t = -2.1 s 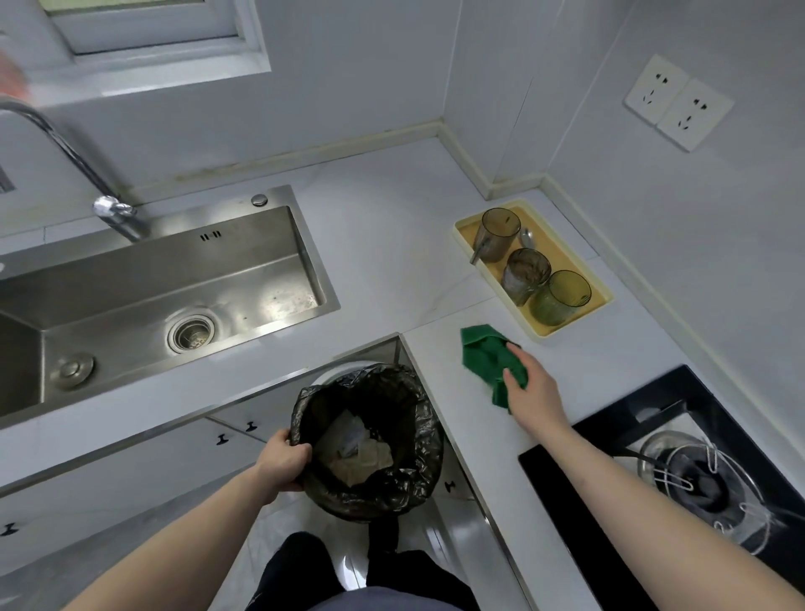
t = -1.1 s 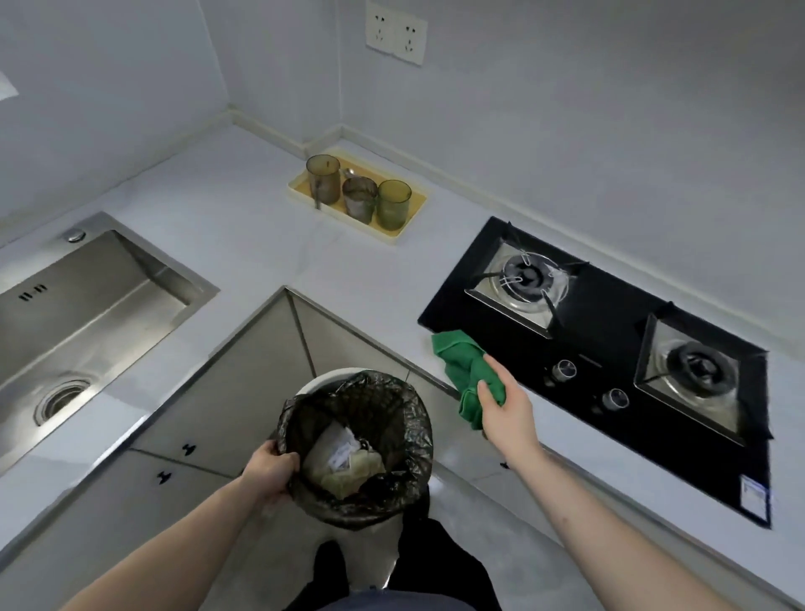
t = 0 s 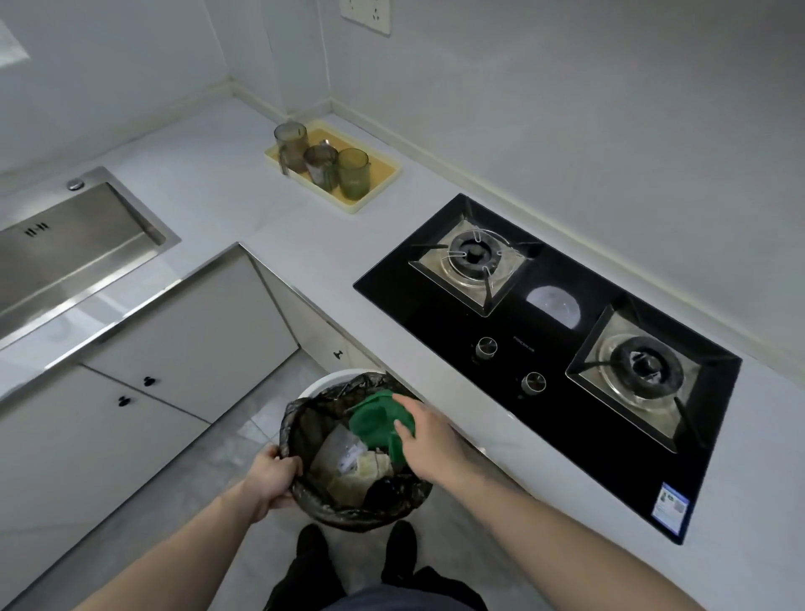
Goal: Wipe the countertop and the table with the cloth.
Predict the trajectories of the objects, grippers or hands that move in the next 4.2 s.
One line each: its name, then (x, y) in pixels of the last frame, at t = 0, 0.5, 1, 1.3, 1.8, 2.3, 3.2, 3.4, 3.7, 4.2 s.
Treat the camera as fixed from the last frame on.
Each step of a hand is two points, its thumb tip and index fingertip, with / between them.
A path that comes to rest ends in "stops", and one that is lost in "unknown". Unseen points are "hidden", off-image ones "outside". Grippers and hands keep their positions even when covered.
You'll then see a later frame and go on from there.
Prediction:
green cloth: (379, 422) (448, 313) (422, 395) (453, 404) (640, 442) (487, 439) outside outside outside (760, 587)
trash bin with black liner: (356, 450) (357, 450) (367, 461) (379, 475) (399, 488) (407, 506) (500, 593) outside outside outside
left hand: (295, 476)/(296, 460) (293, 476)/(293, 457) (301, 495)/(300, 476) (315, 507)/(314, 487) (334, 502)/(336, 484) (340, 513)/(345, 496) (436, 601)/(435, 586) outside outside outside
right hand: (397, 420)/(395, 393) (464, 325)/(463, 304) (416, 390)/(415, 375) (473, 393)/(468, 372) (631, 465)/(642, 442) (485, 458)/(493, 430) outside outside outside outside/(738, 598)

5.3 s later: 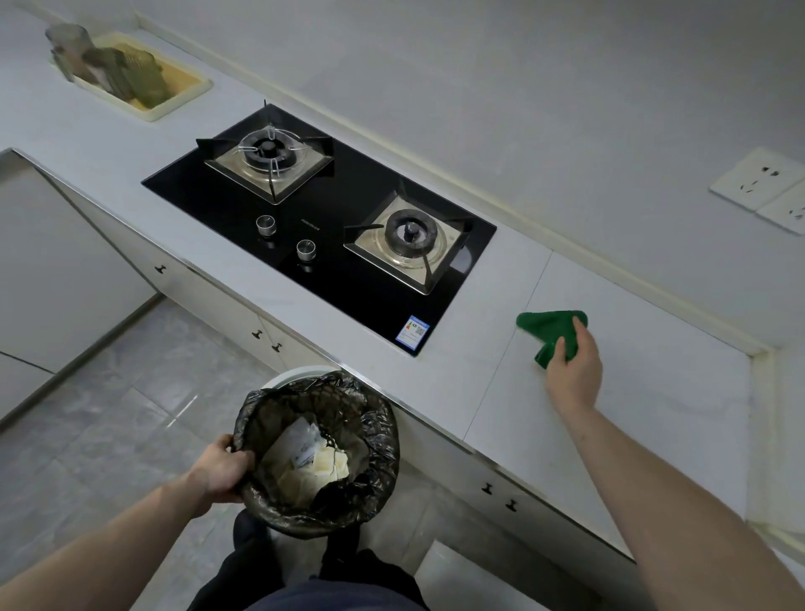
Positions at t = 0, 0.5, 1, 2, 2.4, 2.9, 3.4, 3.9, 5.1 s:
green cloth: (555, 331) (548, 327) (456, 360) (543, 313) (538, 299) (476, 310) (423, 358) (356, 403) (435, 358)
left hand: (247, 464)/(246, 451) (249, 470)/(249, 456) (263, 468)/(264, 456) (256, 457)/(259, 442) (251, 459)/(254, 444) (255, 456)/(259, 443) (256, 456)/(261, 444) (252, 458)/(256, 447) (239, 453)/(238, 443)
right hand: (564, 341)/(575, 323) (537, 340)/(546, 326) (460, 390)/(452, 364) (557, 325)/(565, 306) (542, 304)/(549, 291) (468, 333)/(463, 315) (410, 384)/(405, 365) (378, 379)/(363, 363) (460, 370)/(457, 349)

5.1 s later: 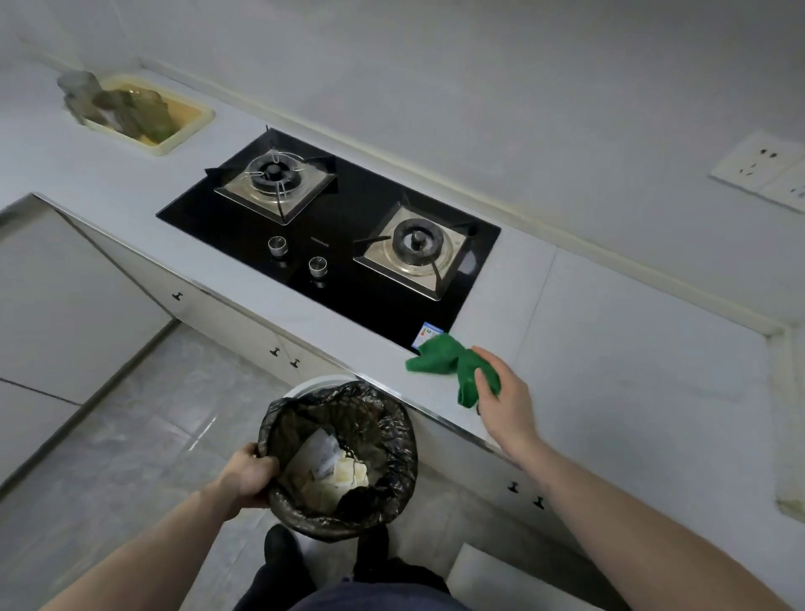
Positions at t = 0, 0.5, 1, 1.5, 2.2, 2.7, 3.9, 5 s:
green cloth: (455, 363) (604, 394) (447, 392) (533, 377) (653, 436) (420, 389) (367, 420) (189, 344)
trash bin with black liner: (337, 459) (348, 466) (360, 476) (357, 473) (357, 474) (361, 476) (346, 463) (156, 417)
left hand: (272, 469)/(270, 459) (290, 473)/(288, 462) (302, 477)/(300, 465) (299, 470)/(298, 460) (301, 475)/(300, 463) (302, 471)/(304, 460) (274, 464)/(279, 452) (43, 435)/(50, 426)
right hand: (480, 373)/(475, 352) (617, 423)/(623, 410) (456, 420)/(452, 401) (560, 384)/(556, 366) (626, 450)/(630, 443) (412, 415)/(405, 397) (372, 406)/(363, 394) (193, 333)/(194, 325)

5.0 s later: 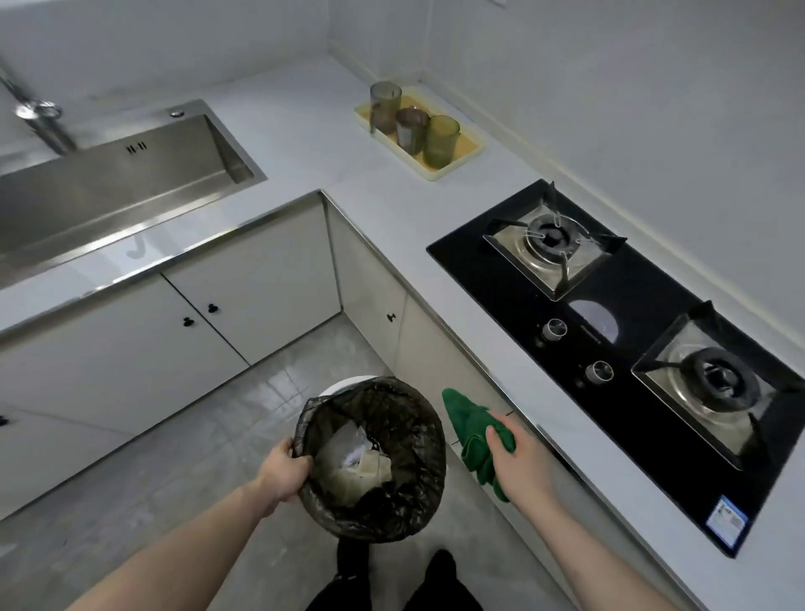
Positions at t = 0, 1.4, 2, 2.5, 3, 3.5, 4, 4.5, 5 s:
green cloth: (477, 435) (406, 412) (412, 410) (519, 452) outside outside outside outside outside
trash bin with black liner: (370, 459) (351, 406) stops
left hand: (306, 464)/(308, 452) (329, 428)/(327, 427) (337, 434)/(339, 417) (422, 435)/(436, 410) (677, 494)/(698, 470) (802, 578)/outside (789, 549)/(803, 543) (755, 538)/(804, 521) (746, 529)/outside
right hand: (488, 426)/(483, 411) (414, 409)/(412, 402) (424, 415)/(420, 403) (540, 468)/(538, 441) outside outside outside outside outside

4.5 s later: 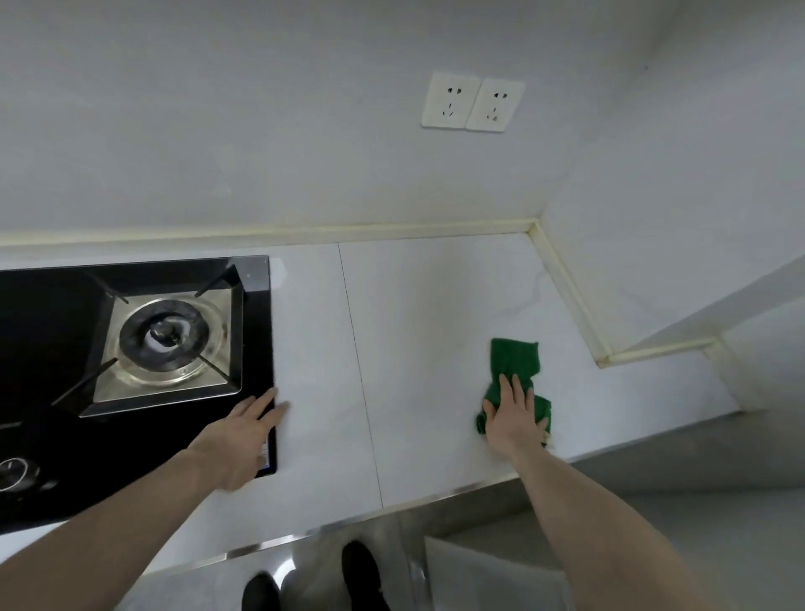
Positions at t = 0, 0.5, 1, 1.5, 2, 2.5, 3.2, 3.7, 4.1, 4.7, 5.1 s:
green cloth: (514, 378) (424, 402) (438, 338) (495, 305) (343, 295) (490, 274) (364, 395) (341, 449) (273, 503) outside outside
left hand: (265, 448)/(285, 390) (257, 447)/(274, 378) (252, 442)/(270, 372) (261, 421)/(275, 361) (265, 433)/(276, 361) (259, 429)/(274, 359) (263, 455)/(261, 398) outside/(146, 572) outside outside outside
right hand: (490, 398)/(504, 376) (398, 440)/(400, 405) (426, 363)/(428, 340) (471, 318)/(482, 301) (344, 321)/(335, 297) (469, 289)/(480, 273) (356, 442)/(353, 402) (307, 495)/(325, 450) (194, 555)/(249, 489) outside outside

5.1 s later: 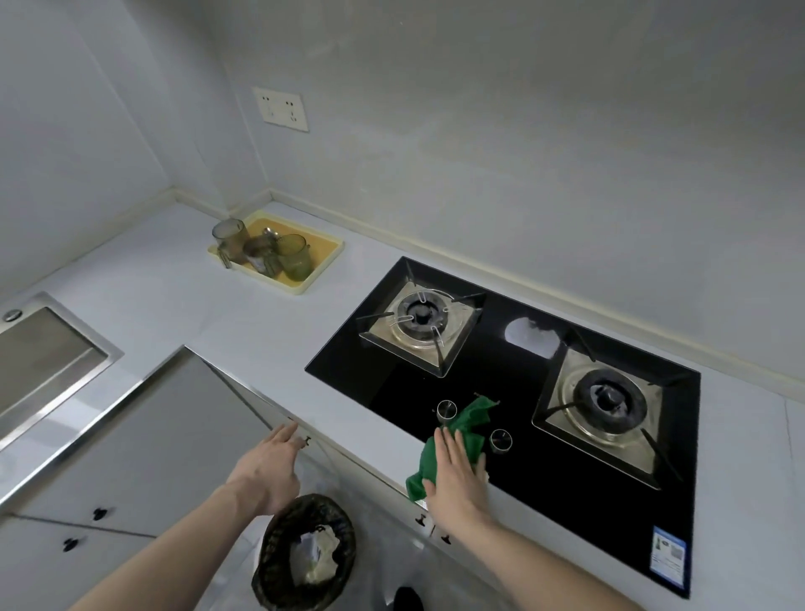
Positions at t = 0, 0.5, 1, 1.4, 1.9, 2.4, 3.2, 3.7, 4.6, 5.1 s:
green cloth: (457, 441) (447, 443) (312, 361) (293, 348) (256, 325) (124, 332) (79, 373) outside outside outside
left hand: (280, 469)/(304, 429) (287, 418)/(310, 387) (187, 386)/(217, 360) (121, 408)/(143, 379) (19, 472)/(30, 426) (17, 479)/(40, 419) outside outside outside outside
right hand: (426, 475)/(442, 425) (406, 461)/(435, 429) (284, 390)/(301, 350) (283, 376)/(293, 348) (239, 346)/(256, 324) (111, 355)/(122, 331) (79, 400)/(82, 372) outside outside outside

